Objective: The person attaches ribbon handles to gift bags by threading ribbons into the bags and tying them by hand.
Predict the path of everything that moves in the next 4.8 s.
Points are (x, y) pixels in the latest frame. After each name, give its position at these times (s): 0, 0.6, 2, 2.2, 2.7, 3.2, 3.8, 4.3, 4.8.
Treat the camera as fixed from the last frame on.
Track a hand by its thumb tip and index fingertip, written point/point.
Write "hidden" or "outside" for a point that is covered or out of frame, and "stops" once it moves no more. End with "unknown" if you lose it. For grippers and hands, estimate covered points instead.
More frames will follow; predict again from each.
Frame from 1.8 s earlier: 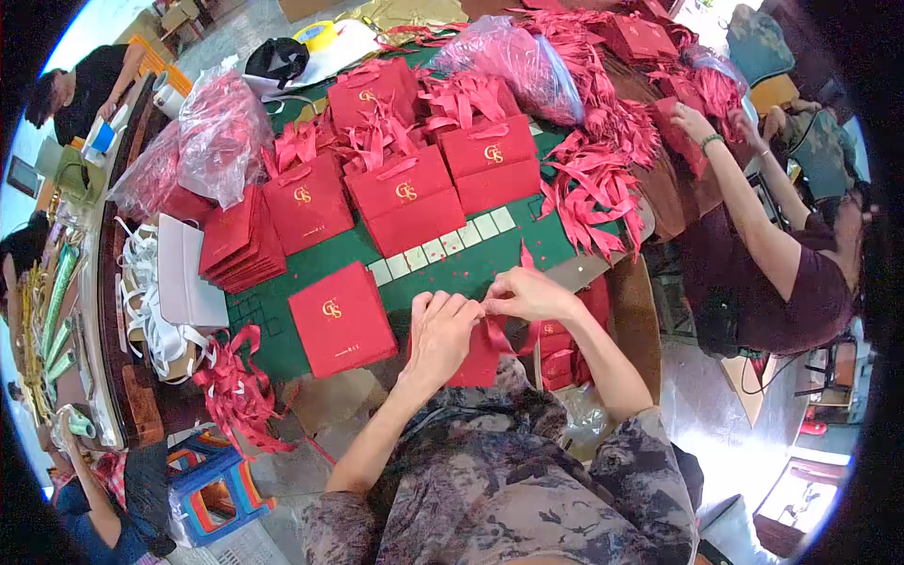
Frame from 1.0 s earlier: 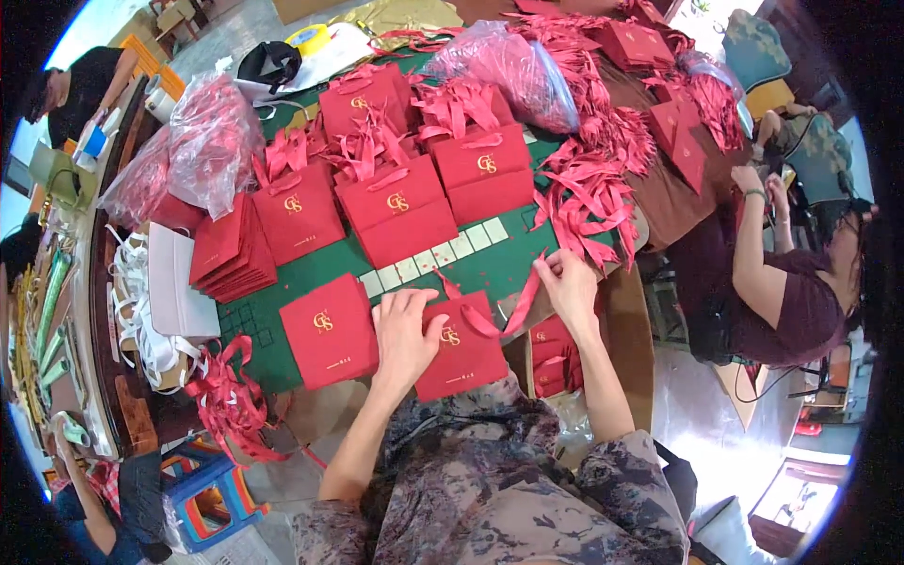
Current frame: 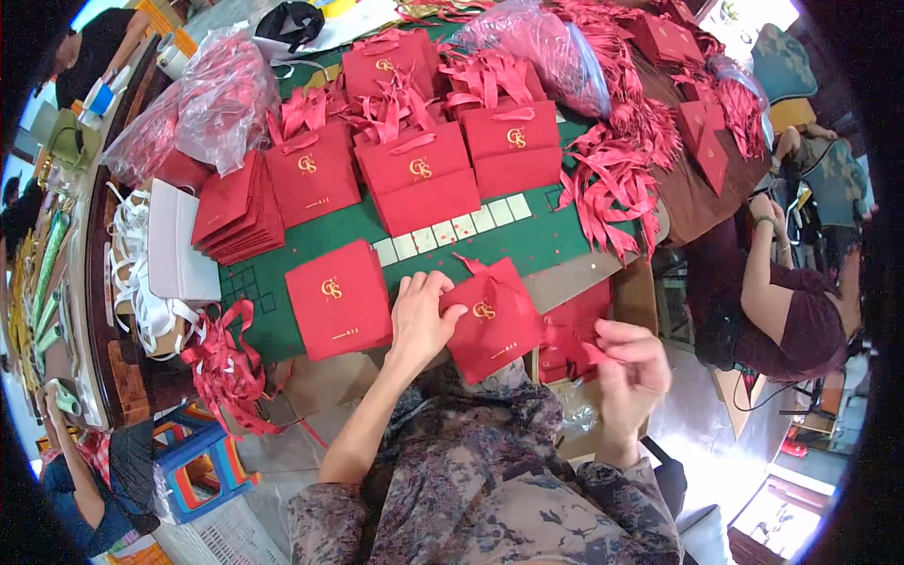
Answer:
red paper gift bag with gold logo: (490, 321) (482, 323) (505, 317) (505, 316) (514, 301) (499, 331) (483, 332) stops
red satin ribbon: (548, 328) (492, 295) (510, 291) (511, 290) (525, 286) (524, 343) (486, 355) (484, 336) (480, 333)
left hand: (460, 309)/(445, 290) (452, 321)/(452, 298) (457, 307)/(459, 299) (457, 308)/(459, 299) (464, 309)/(464, 296) (467, 304)/(471, 293) (461, 289)/(460, 289) (457, 285)/(452, 278) (466, 268)/(450, 263)
right hand: (591, 357)/(610, 352) (486, 309)/(484, 298) (477, 324)/(482, 315) (476, 321)/(481, 315) (483, 314)/(488, 308) (494, 289)/(496, 284) (469, 280)/(478, 292) (473, 255)/(475, 262) (478, 267)/(488, 259)

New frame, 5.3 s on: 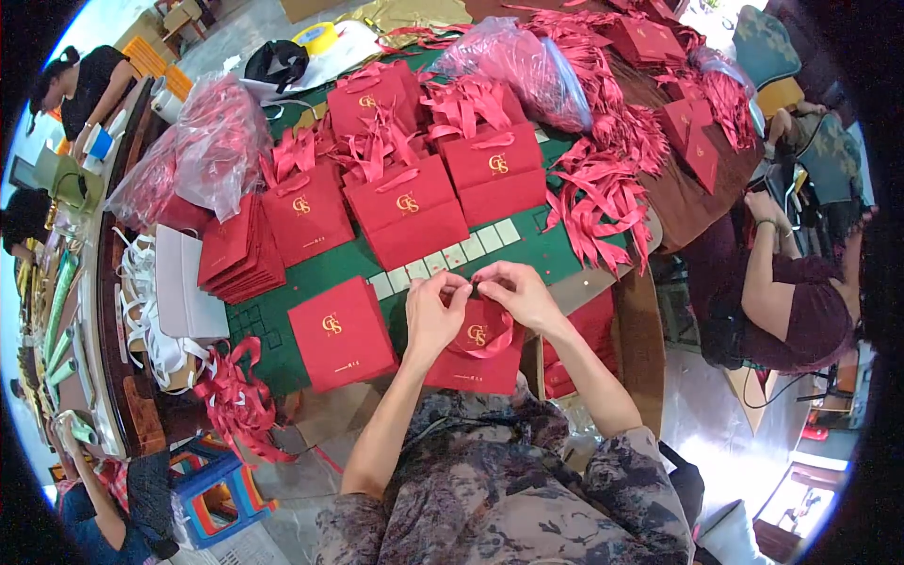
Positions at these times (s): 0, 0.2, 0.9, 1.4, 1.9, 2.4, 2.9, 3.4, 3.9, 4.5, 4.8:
red paper gift bag with gold logo: (475, 349) (475, 349) (498, 313) (459, 341) (469, 333) (475, 330) (464, 340) (463, 355) (466, 363) stops
red satin ribbon: (483, 352) (484, 352) (508, 312) (486, 287) (458, 260) (455, 256) (450, 254) (436, 268) (440, 277) stops
red satin ribbon: hidden hidden hidden hidden hidden hidden (577, 257) (554, 264) (544, 279) (564, 282) (564, 284)
left hand: (465, 286)/(459, 284) (466, 288)/(460, 286) (469, 329)/(459, 308) (433, 361)/(423, 344) (492, 377)/(503, 342) (490, 335)/(480, 300) (470, 322)/(456, 289) (473, 329)/(455, 306) (463, 330)/(457, 313) (462, 327)/(464, 318) (462, 326)/(465, 317)
right hand: (481, 285)/(478, 280) (480, 284)/(477, 281) (525, 237)/(522, 239) (549, 253)/(547, 247) (550, 235)/(549, 228) (585, 263)/(593, 259) (576, 287)/(582, 285) (514, 328)/(511, 318) (494, 334)/(493, 324) stops

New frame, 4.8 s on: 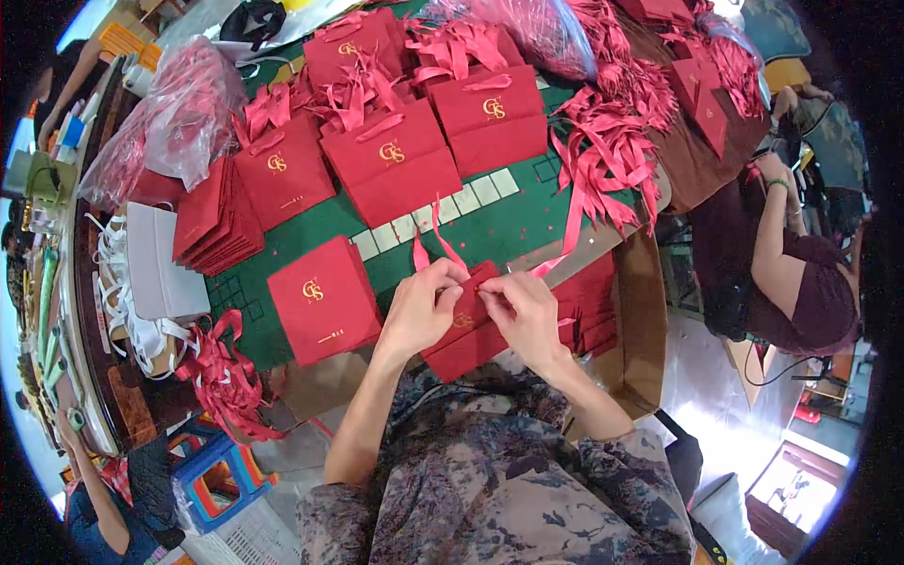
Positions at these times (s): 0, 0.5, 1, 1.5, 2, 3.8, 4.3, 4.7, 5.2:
red paper gift bag with gold logo: (465, 326) (473, 326) (472, 331) (455, 329) (455, 325) (468, 311) (481, 311) (472, 324) (473, 322)
red satin ribbon: (435, 232) (439, 230) (448, 232) (459, 229) (464, 223) (446, 225) stops
red satin ribbon: (568, 242) (569, 243) (571, 239) (502, 300) (489, 299) (484, 303) (492, 304) (492, 289) (490, 287)
left hand: (455, 287)/(458, 277) (458, 290)/(463, 280) (465, 302)/(463, 294) (455, 302)/(462, 294) (456, 299)/(464, 290) (422, 296)/(418, 288) (431, 303)/(430, 296) stops
right hand: (485, 296)/(489, 287) (483, 293)/(493, 283) (490, 277)/(498, 267) (478, 282)/(479, 277) (473, 284)/(472, 282) (462, 342)/(464, 334) (458, 363)/(456, 352) (463, 319)/(461, 308) (459, 319)/(460, 308)

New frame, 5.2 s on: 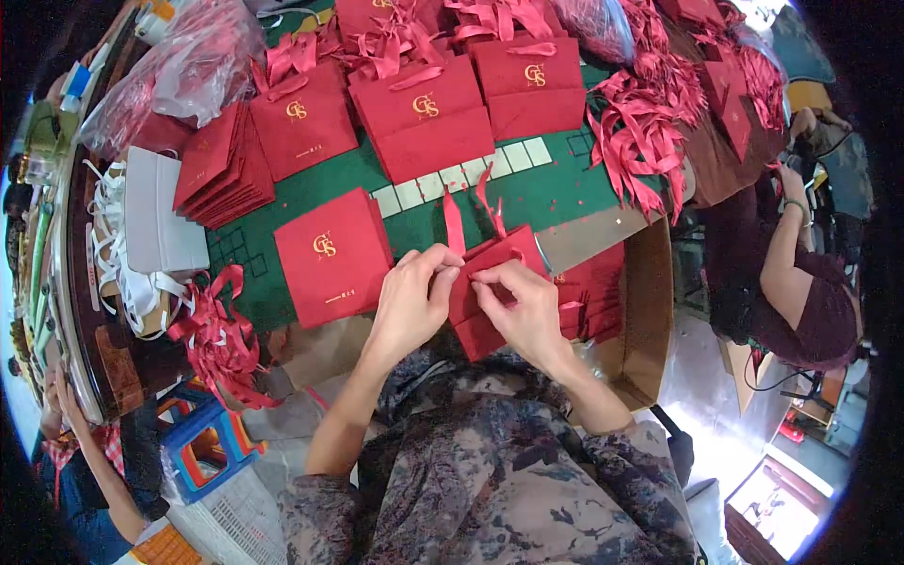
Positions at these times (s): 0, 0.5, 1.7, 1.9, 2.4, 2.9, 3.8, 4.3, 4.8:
red paper gift bag with gold logo: (494, 292) (502, 293) (500, 303) (501, 304) (499, 297) (504, 295) (501, 290) (492, 273) (505, 278)
red satin ribbon: (480, 192) (489, 196) (520, 193) (528, 187) (526, 186) (531, 187) (523, 178) (479, 186) (538, 192)
red satin ribbon: (516, 257) (549, 304) (531, 311) (526, 307) (509, 295) (507, 280) (503, 272) (506, 256) (510, 230)
left hand: (452, 271)/(453, 265) (455, 273)/(458, 267) (473, 286)/(471, 277) (474, 285)/(475, 279) (464, 265)/(457, 256) (479, 235)/(468, 220) (491, 222)/(489, 218) (476, 219)/(456, 203) (490, 300)/(473, 243)
right hand: (480, 288)/(482, 276) (477, 288)/(481, 280) (485, 264)/(490, 258) (486, 266)/(489, 259) (474, 229)/(479, 230) (524, 207)/(535, 204) (509, 215)/(502, 209) (518, 194)/(513, 195) (537, 146)/(534, 149)

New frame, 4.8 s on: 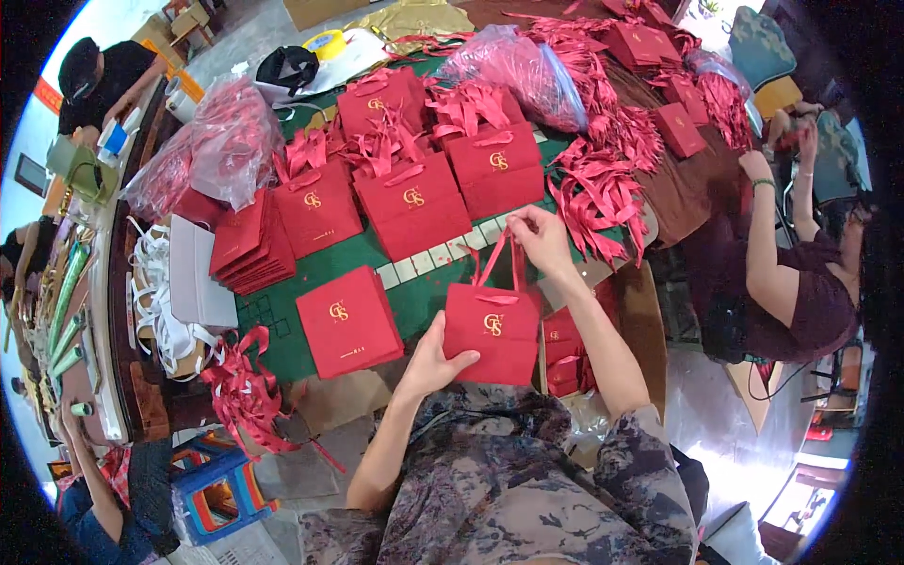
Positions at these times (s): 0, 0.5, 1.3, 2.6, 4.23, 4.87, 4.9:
red paper gift bag with gold logo: (492, 335) (451, 275) (425, 215) stops
red paper gift bag with gold logo: (346, 322) (346, 322) (346, 322) (377, 337) (473, 363) stops
red satin ribbon: (514, 258) (463, 196) (403, 155) hidden hidden hidden hidden
red satin ribbon: (494, 294) (441, 232) (412, 187) stops
red satin ribbon: hidden hidden (545, 237) (511, 272) (518, 263) (525, 255) (525, 253)
left hand: (478, 354)/(462, 307) (438, 299)/(411, 253) (418, 241)/(380, 217) (387, 312)/(370, 298) (468, 331)/(468, 317) (477, 334)/(483, 328) (477, 335)/(483, 328)
right hand: (510, 219)/(508, 222) (536, 239)/(531, 231) (549, 279)/(552, 273) (532, 315)/(526, 299) (493, 317)/(495, 308) (486, 307)/(490, 304) (484, 298)/(489, 297)

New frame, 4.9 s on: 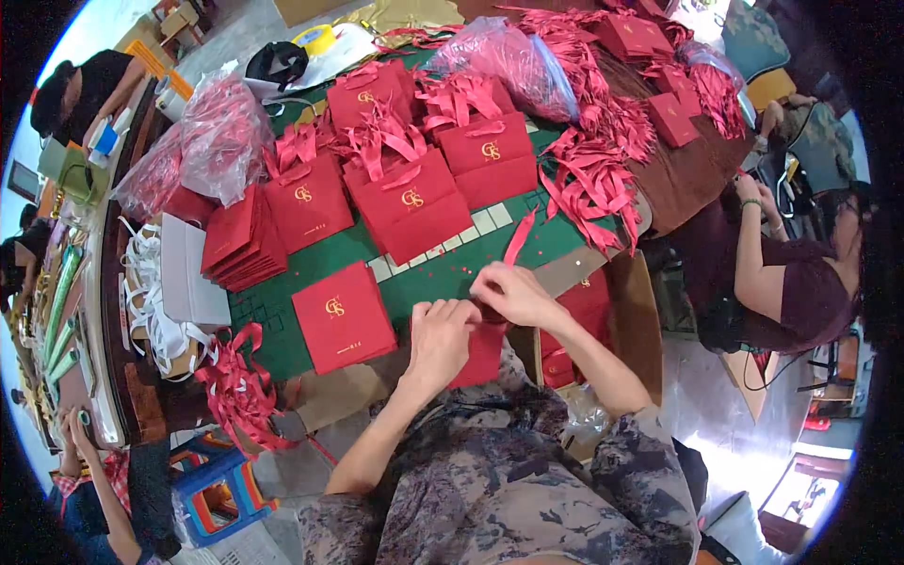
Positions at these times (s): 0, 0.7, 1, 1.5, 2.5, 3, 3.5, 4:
red paper gift bag with gold logo: (473, 353) (468, 343) (470, 338) (474, 329) (469, 328) (480, 322) (482, 325) (485, 328)
red satin ribbon: (517, 243) (506, 285) (507, 300) (491, 298) (489, 298) (504, 298) stops
left hand: (470, 325)/(476, 319) (456, 311)/(451, 299) (455, 310)/(449, 297) (452, 302)/(448, 285) (429, 327)/(423, 306) (434, 320)/(434, 313) (435, 321)/(437, 314) (440, 323)/(442, 316)
right hand: (476, 288)/(481, 288) (494, 240)/(512, 234) (496, 236)/(507, 235) (515, 317)/(509, 307) (461, 327)/(461, 318) (461, 327)/(466, 320) stops

